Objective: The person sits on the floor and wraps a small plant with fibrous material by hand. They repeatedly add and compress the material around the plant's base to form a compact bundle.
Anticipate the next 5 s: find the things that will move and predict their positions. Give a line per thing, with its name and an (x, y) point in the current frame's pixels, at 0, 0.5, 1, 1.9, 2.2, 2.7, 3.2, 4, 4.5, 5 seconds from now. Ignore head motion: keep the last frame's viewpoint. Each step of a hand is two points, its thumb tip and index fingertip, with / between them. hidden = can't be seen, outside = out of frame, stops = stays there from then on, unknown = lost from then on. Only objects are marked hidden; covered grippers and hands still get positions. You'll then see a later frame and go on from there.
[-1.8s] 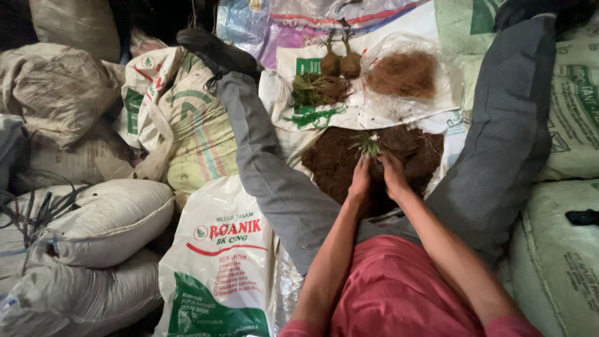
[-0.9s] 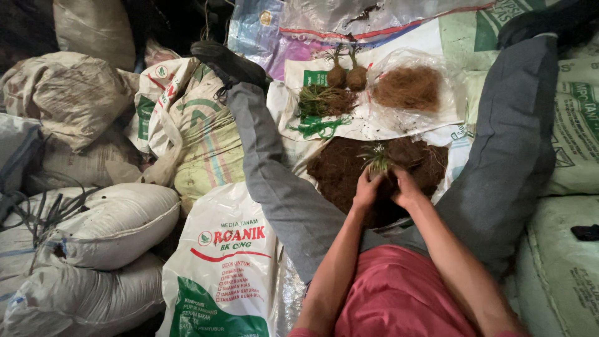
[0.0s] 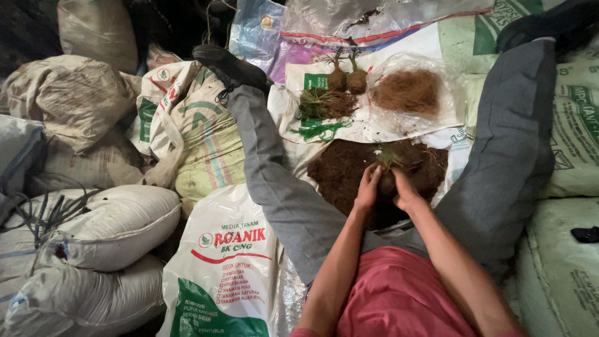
left hand: (379, 168)/(379, 162) (381, 171)/(380, 172) (387, 174)/(379, 168) (374, 170)/(385, 172) (373, 171)/(382, 168) (372, 171)/(383, 173) (367, 170)/(378, 172) (374, 169)/(385, 168) (370, 169)/(384, 175) (367, 170)/(380, 172)

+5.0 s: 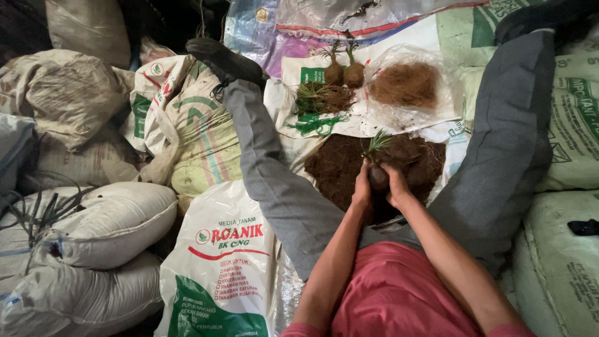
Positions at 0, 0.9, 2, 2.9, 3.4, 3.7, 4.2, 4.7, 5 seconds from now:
left hand: (364, 165)/(378, 166) (387, 173)/(384, 159) (371, 166)/(378, 158) (368, 162)/(366, 157) (360, 163)/(371, 163) (355, 164)/(377, 166) (363, 164)/(373, 164) (369, 164)/(372, 163) (371, 167)/(375, 160)

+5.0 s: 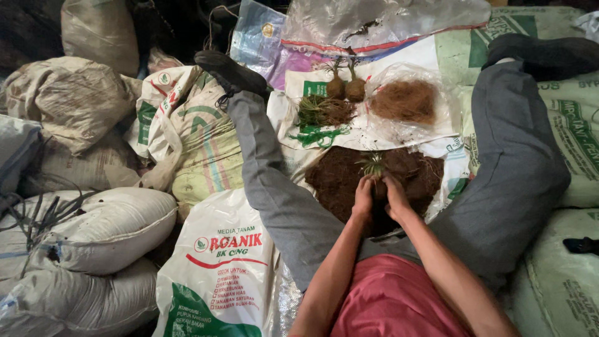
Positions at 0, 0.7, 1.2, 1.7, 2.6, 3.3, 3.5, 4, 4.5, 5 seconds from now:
left hand: (373, 177)/(376, 171) (374, 175)/(376, 170) (376, 178)/(376, 171) (373, 175)/(378, 174) (370, 174)/(373, 170) (364, 171)/(369, 168) (373, 172)/(372, 169) (375, 175)/(360, 168) (377, 173)/(367, 167) (371, 172)/(373, 172)

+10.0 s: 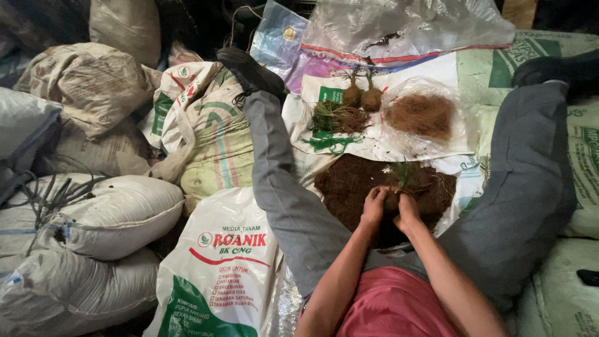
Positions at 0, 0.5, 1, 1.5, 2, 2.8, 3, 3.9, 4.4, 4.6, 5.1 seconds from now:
left hand: (386, 186)/(389, 185) (380, 182)/(388, 187) (389, 185)/(390, 186) (390, 185)/(392, 185) (388, 186)/(384, 180) (383, 181)/(385, 181) (388, 187)/(378, 180) stops

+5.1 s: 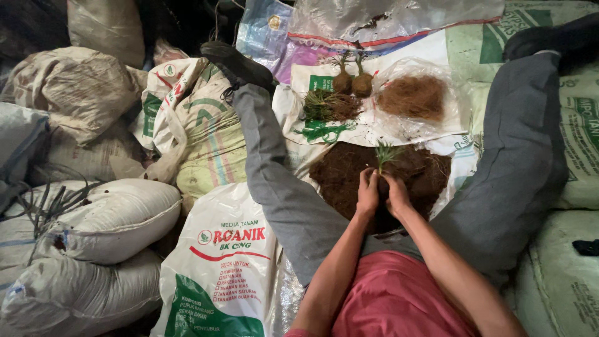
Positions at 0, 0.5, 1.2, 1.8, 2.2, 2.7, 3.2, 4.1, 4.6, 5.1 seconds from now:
small green plant with soil ball: (383, 183) (379, 182) (381, 185) (373, 188) (383, 185) (382, 182) (385, 184) (382, 189) (383, 189) (377, 195)
left hand: (375, 172)/(373, 168) (369, 172)/(376, 165) (375, 174)/(368, 159) (357, 170)/(364, 162) (383, 179)/(380, 167) (390, 187)/(383, 165) (383, 178)/(382, 167) (374, 175)/(380, 174) (377, 175)/(376, 166) (356, 174)/(367, 178)
right hand: (386, 174)/(380, 172) (383, 175)/(379, 171) (383, 177)/(381, 171) (375, 180)/(372, 174) (389, 173)/(383, 171) (390, 174)/(383, 172) (390, 173)/(384, 172) (386, 178)/(378, 180) (388, 177)/(382, 176) (382, 184)/(374, 183)

